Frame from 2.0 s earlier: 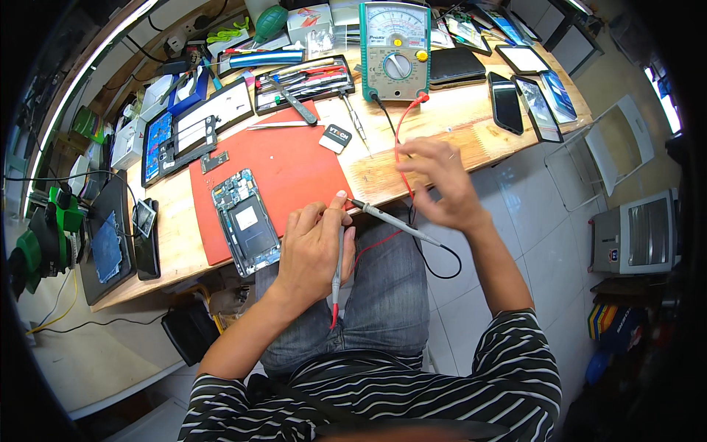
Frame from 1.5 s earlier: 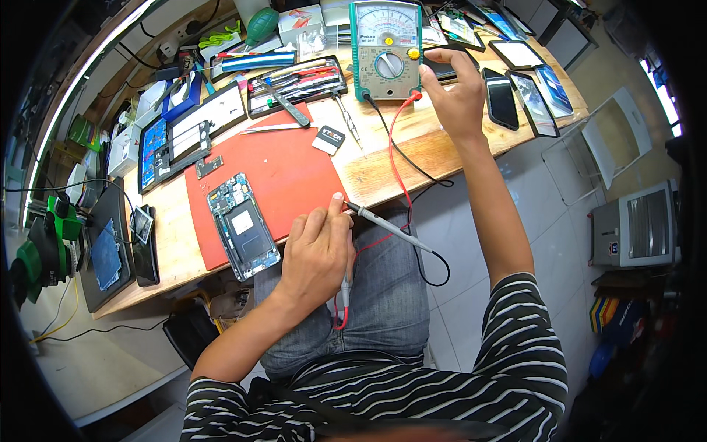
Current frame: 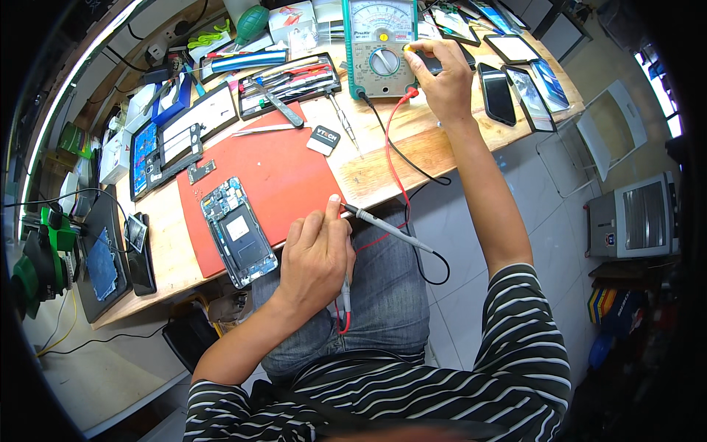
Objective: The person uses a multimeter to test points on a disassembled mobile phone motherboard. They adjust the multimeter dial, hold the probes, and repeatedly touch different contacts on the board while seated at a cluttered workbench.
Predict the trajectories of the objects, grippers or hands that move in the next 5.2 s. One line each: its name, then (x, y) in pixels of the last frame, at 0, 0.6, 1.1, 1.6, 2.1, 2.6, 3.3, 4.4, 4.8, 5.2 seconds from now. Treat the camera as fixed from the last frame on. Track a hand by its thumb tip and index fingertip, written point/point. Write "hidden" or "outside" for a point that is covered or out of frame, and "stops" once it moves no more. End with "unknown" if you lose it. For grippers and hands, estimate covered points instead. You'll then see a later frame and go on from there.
grey test probe with red lead: (346, 287) (346, 288) (346, 288) (346, 289) (347, 289) (347, 290) hidden (329, 252) (318, 268) (309, 251)
grey test probe with black lead: (389, 228) (388, 228) (388, 227) (388, 227) (387, 226) (388, 227) hidden (390, 194) (435, 209) (418, 191)
right hand: (410, 56)/(415, 46) (412, 56)/(416, 47) (414, 56)/(415, 43) (412, 56)/(416, 45) (411, 56)/(415, 45) (408, 57)/(414, 44) (346, 385)/(340, 392) (390, 181)/(364, 214) (420, 198)/(406, 195) (385, 171)/(397, 163)

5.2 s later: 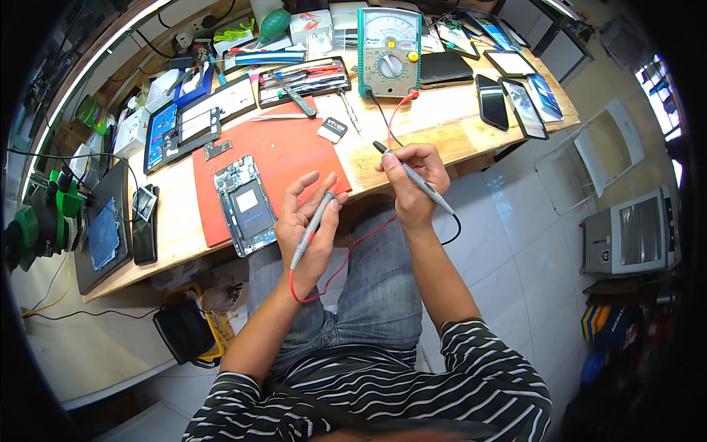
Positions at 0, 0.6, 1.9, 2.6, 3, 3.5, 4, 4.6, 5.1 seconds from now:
grey test probe with red lead: (313, 227) (332, 195) (334, 196) (334, 196) (335, 197) (336, 197) (337, 196) (192, 246) (160, 215)
grey test probe with black lead: (415, 178) (422, 184) (417, 195) (415, 198) (413, 200) (414, 201) (415, 200) (379, 199) (295, 170)
left hand: (335, 202)/(324, 183) (359, 175)/(348, 165) (355, 180)/(347, 174) (354, 180)/(347, 175) (355, 180)/(348, 175) (357, 183)/(348, 177) (358, 179)/(352, 173) (216, 221)/(205, 211) (184, 195)/(187, 192)
right hand: (387, 158)/(398, 152) (394, 163)/(404, 162) (392, 174)/(398, 175) (390, 179)/(399, 180) (390, 179)/(399, 180) (390, 181)/(398, 182) (395, 181)/(401, 181) (350, 183)/(362, 166) (279, 161)/(280, 156)

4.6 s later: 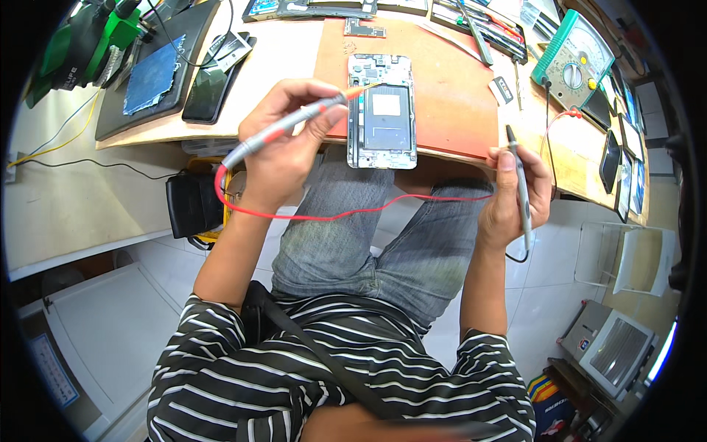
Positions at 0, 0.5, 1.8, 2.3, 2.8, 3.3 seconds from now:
grey test probe with red lead: (289, 125) (257, 68) (282, 113) (287, 112) (283, 108) (281, 110)
grey test probe with black lead: (521, 190) (487, 114) (445, 118) (446, 114) stops
left hand: (342, 109)/(332, 90) (310, 57)/(312, 55) (334, 104)/(335, 99) stops
right hand: (504, 156)/(521, 148) (475, 93)/(468, 86) (397, 98)/(411, 100) stops

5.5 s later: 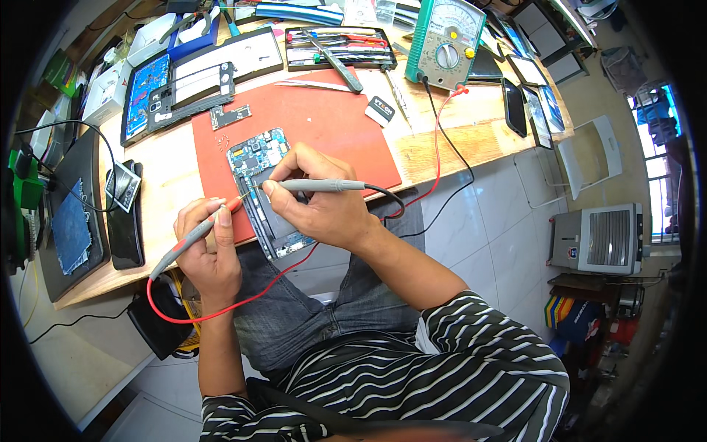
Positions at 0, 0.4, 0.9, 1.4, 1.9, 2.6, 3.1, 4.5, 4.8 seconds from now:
grey test probe with red lead: (196, 233) (196, 234) (197, 234) (194, 227) (192, 242) (198, 231) (196, 230) (190, 199) (185, 203)
grey test probe with black lead: (317, 186) (320, 186) (320, 187) hidden hidden hidden hidden (358, 122) (355, 129)
left hand: (224, 212)/(220, 205) (224, 211)/(220, 205) (226, 210)/(220, 205) (224, 206)/(221, 200) (223, 216)/(221, 213) (225, 208)/(224, 207) (227, 207)/(227, 204) (215, 184)/(218, 181) (217, 185)/(218, 180)
right hand: (266, 186)/(278, 181) (268, 186)/(283, 179) (269, 184)/(282, 179) (635, 129)/(625, 101) (630, 123)/(628, 118) (630, 170)/(632, 166) (626, 117)/(630, 86) (321, 121)/(330, 129) (315, 128)/(326, 135)

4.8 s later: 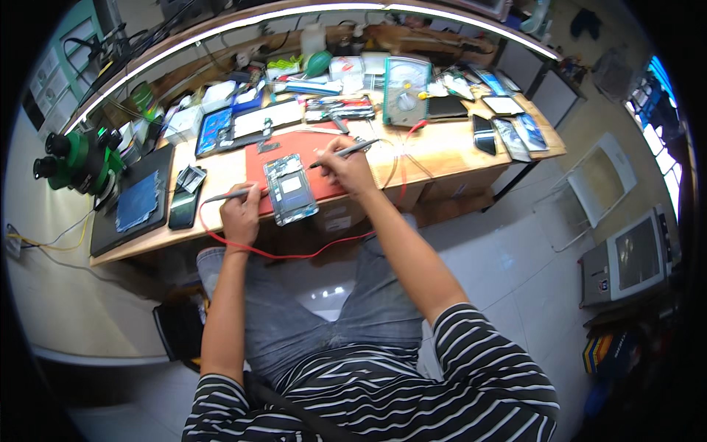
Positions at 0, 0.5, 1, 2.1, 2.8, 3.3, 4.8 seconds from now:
grey test probe with red lead: (232, 196) (242, 200) (237, 211) stops
grey test probe with black lead: (342, 154) (319, 159) (320, 170) (312, 180) (313, 180) (322, 173) (313, 181)
left hand: (255, 187)/(256, 187) (263, 191)/(265, 192) (262, 196)/(260, 194) (254, 203)/(254, 200) (254, 205)/(253, 201) (262, 200)/(260, 196) (257, 202)/(254, 198)
right hand: (317, 152)/(325, 159) (292, 162)/(303, 164) (292, 170)/(303, 173) (286, 177)/(297, 177) (286, 178)/(297, 177) (293, 174)/(304, 175) (285, 178)/(297, 178)

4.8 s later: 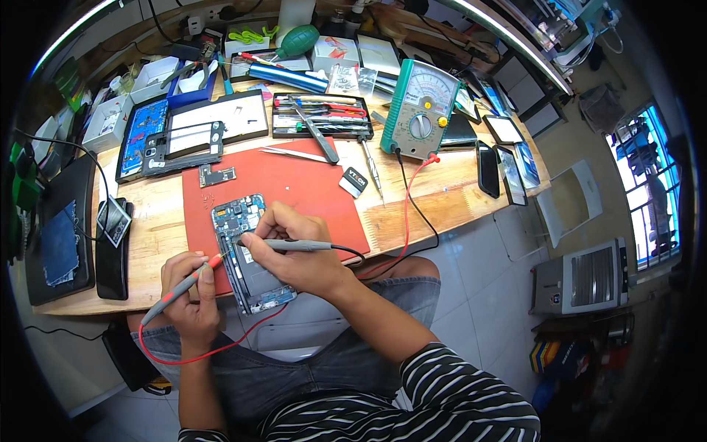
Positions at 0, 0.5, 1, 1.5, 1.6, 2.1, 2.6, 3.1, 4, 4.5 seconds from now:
grey test probe with black lead: (287, 244) (298, 240) (302, 242) (300, 243) (301, 243) (292, 247) (290, 247) (302, 239) (293, 243) (301, 239)

